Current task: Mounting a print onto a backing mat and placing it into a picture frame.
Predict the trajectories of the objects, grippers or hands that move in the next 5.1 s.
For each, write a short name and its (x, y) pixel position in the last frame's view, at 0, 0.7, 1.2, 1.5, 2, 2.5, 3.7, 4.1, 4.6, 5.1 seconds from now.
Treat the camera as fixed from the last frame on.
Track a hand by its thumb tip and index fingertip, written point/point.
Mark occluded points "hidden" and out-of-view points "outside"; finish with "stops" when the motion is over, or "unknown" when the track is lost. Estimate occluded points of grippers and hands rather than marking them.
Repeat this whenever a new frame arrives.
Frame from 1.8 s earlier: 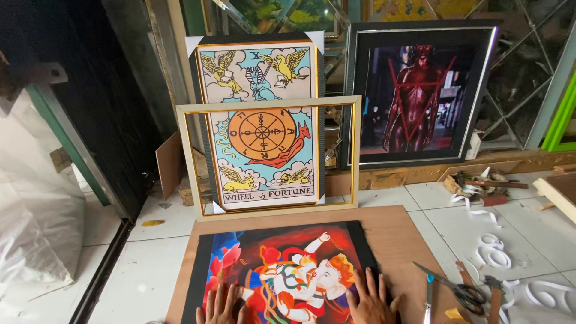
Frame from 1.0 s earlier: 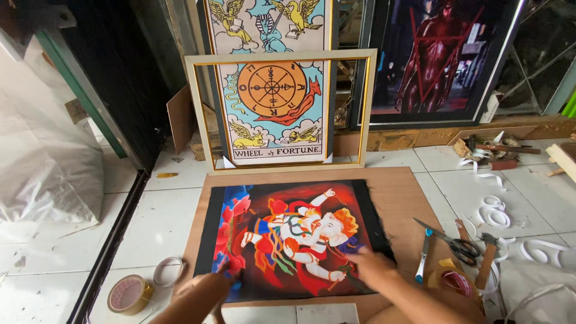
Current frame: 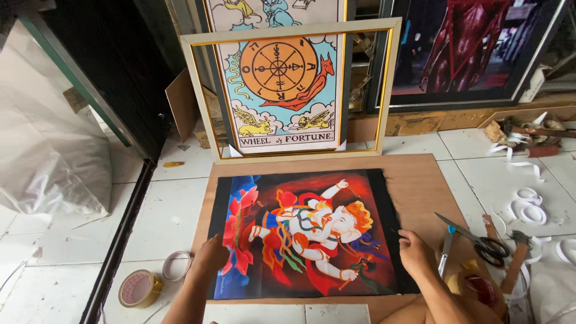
Ganesha print on black backing: (306, 234) (309, 230) (326, 200) (336, 189) (330, 181) (340, 175) (311, 150) (333, 155) (365, 187) (315, 204)
blue and silver utility knife: (446, 250) (446, 250) (446, 250) (446, 250) (446, 250) (446, 250) (446, 250) (446, 250) (439, 248) (414, 97)
left hand: (224, 246)/(227, 243) (205, 231)/(210, 238) (204, 201)/(213, 209) (205, 201)/(234, 202) (219, 176)/(236, 160) (209, 190)/(224, 189) (178, 101)/(176, 109) (239, 56)/(232, 68) (297, 104)/(282, 108) (312, 117)/(292, 123)
right hand: (405, 242)/(399, 231) (410, 223)/(412, 226) (444, 209)/(442, 213) (456, 206)/(457, 220) (450, 206)/(451, 220) (461, 205)/(458, 220) (383, 221)/(378, 224) (368, 260)/(362, 259) (431, 228)/(445, 225) (405, 114)/(413, 47)

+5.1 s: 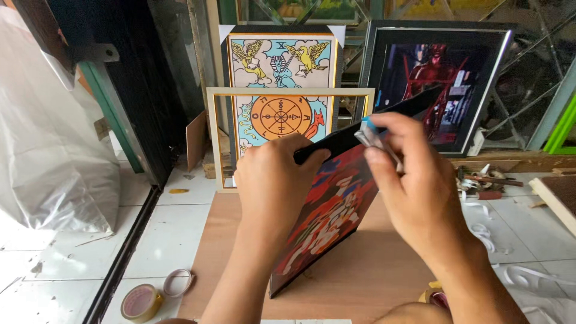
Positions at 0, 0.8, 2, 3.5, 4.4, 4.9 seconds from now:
Ganesha print on black backing: (328, 198) (325, 193) (325, 193) (333, 195) (266, 178) (281, 219)
blue and silver utility knife: (378, 144) (317, 138) (307, 131) (413, 168) (394, 280) (428, 255)
left hand: (322, 153)/(309, 156) (314, 149)/(307, 154) (308, 150)/(303, 147) (300, 129)/(295, 128) (160, 115)/(154, 133) (141, 216)/(152, 227)
right hand: (376, 153)/(378, 120) (329, 149)/(312, 117) (323, 146)/(306, 119) (396, 142)/(387, 125) (388, 248)/(378, 246) (412, 228)/(403, 234)

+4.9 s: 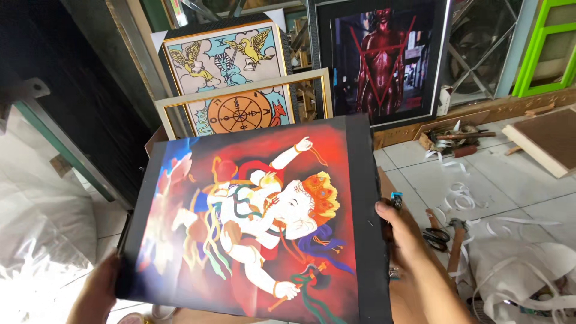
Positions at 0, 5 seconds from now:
cream and gold picture frame: (248, 131) (309, 62)
blue and silver utility knife: (396, 229) (417, 263)
right hand: (377, 207)/(371, 214) (333, 33)/(356, 32)

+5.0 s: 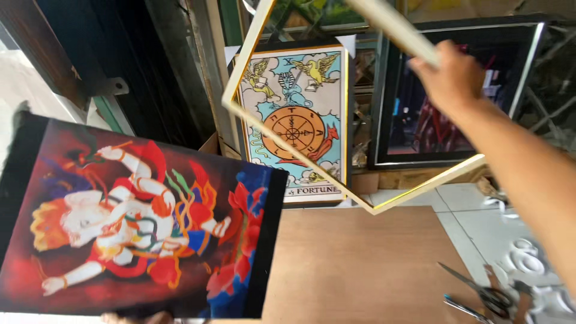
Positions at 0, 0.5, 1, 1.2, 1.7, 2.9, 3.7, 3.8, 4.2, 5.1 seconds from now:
Ganesha print on black backing: hidden (225, 162) (315, 222) (318, 223) (318, 227) (318, 231) (321, 244) (322, 245) (319, 239) (330, 202)
cream and gold picture frame: (373, 86) (363, 165) (322, 217) (323, 219) (318, 222) (318, 231) (321, 244) (322, 245) (319, 239) (330, 202)
right hand: (411, 61)/(436, 61) (474, 148)/(475, 161) (411, 223)/(414, 217) (406, 242)/(404, 233) (408, 255)/(408, 238) (410, 260)/(411, 265) (388, 268)/(397, 244) (390, 269)/(396, 242) (393, 285)/(402, 252) (410, 244)/(416, 236)

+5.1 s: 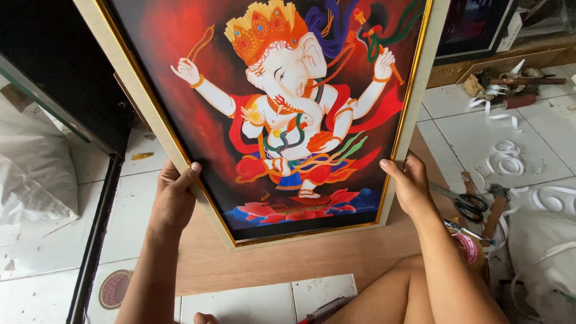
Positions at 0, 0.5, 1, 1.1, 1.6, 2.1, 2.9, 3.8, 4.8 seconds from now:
Ganesha print on black backing: (288, 121) (287, 122) (290, 124) (291, 124) (293, 121) (300, 124) (295, 143) (284, 138) (291, 132)
cream and gold picture frame: (288, 121) (287, 122) (290, 124) (291, 124) (293, 121) (300, 124) (295, 143) (284, 138) (291, 132)
left hand: (200, 162)/(194, 148) (200, 169)/(199, 159) (228, 235)/(223, 217) (231, 252)/(215, 235) (233, 241)/(226, 240) (244, 260)/(237, 252) (182, 182)/(194, 149) outside/(132, 7) (185, 181)/(215, 180)
right hand: (378, 161)/(384, 152) (381, 153)/(382, 152) (389, 161)/(387, 164) (388, 160)/(385, 160) (378, 162)/(380, 155) (385, 160)/(388, 152) (391, 159)/(391, 130) outside (390, 157)/(388, 150)

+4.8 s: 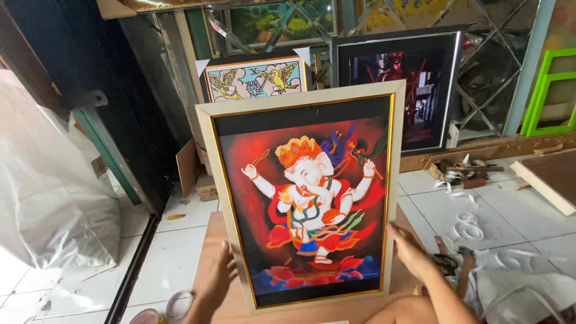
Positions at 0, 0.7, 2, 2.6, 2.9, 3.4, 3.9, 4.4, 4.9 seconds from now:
Ganesha print on black backing: (308, 205) (287, 217) (296, 214) (300, 203) (296, 190) (284, 192) (298, 207) (322, 221) (324, 211)
cream and gold picture frame: (308, 205) (287, 217) (296, 214) (300, 203) (296, 190) (284, 192) (298, 207) (322, 221) (326, 229)
left hand: (224, 243)/(246, 244) (222, 243)/(233, 245) (231, 232)/(231, 240) (220, 230)/(224, 216) (196, 200)/(205, 215) (215, 217)/(221, 220) (231, 233)/(236, 229) (247, 224)/(263, 229) (230, 244)/(229, 233)
right hand: (387, 225)/(386, 221) (362, 221)/(366, 223) (377, 224)/(380, 229) (388, 232)/(384, 228) (368, 250)/(365, 255) (359, 194)/(360, 197) (361, 202)/(364, 207) (391, 219)/(394, 225) (387, 182)/(372, 189)

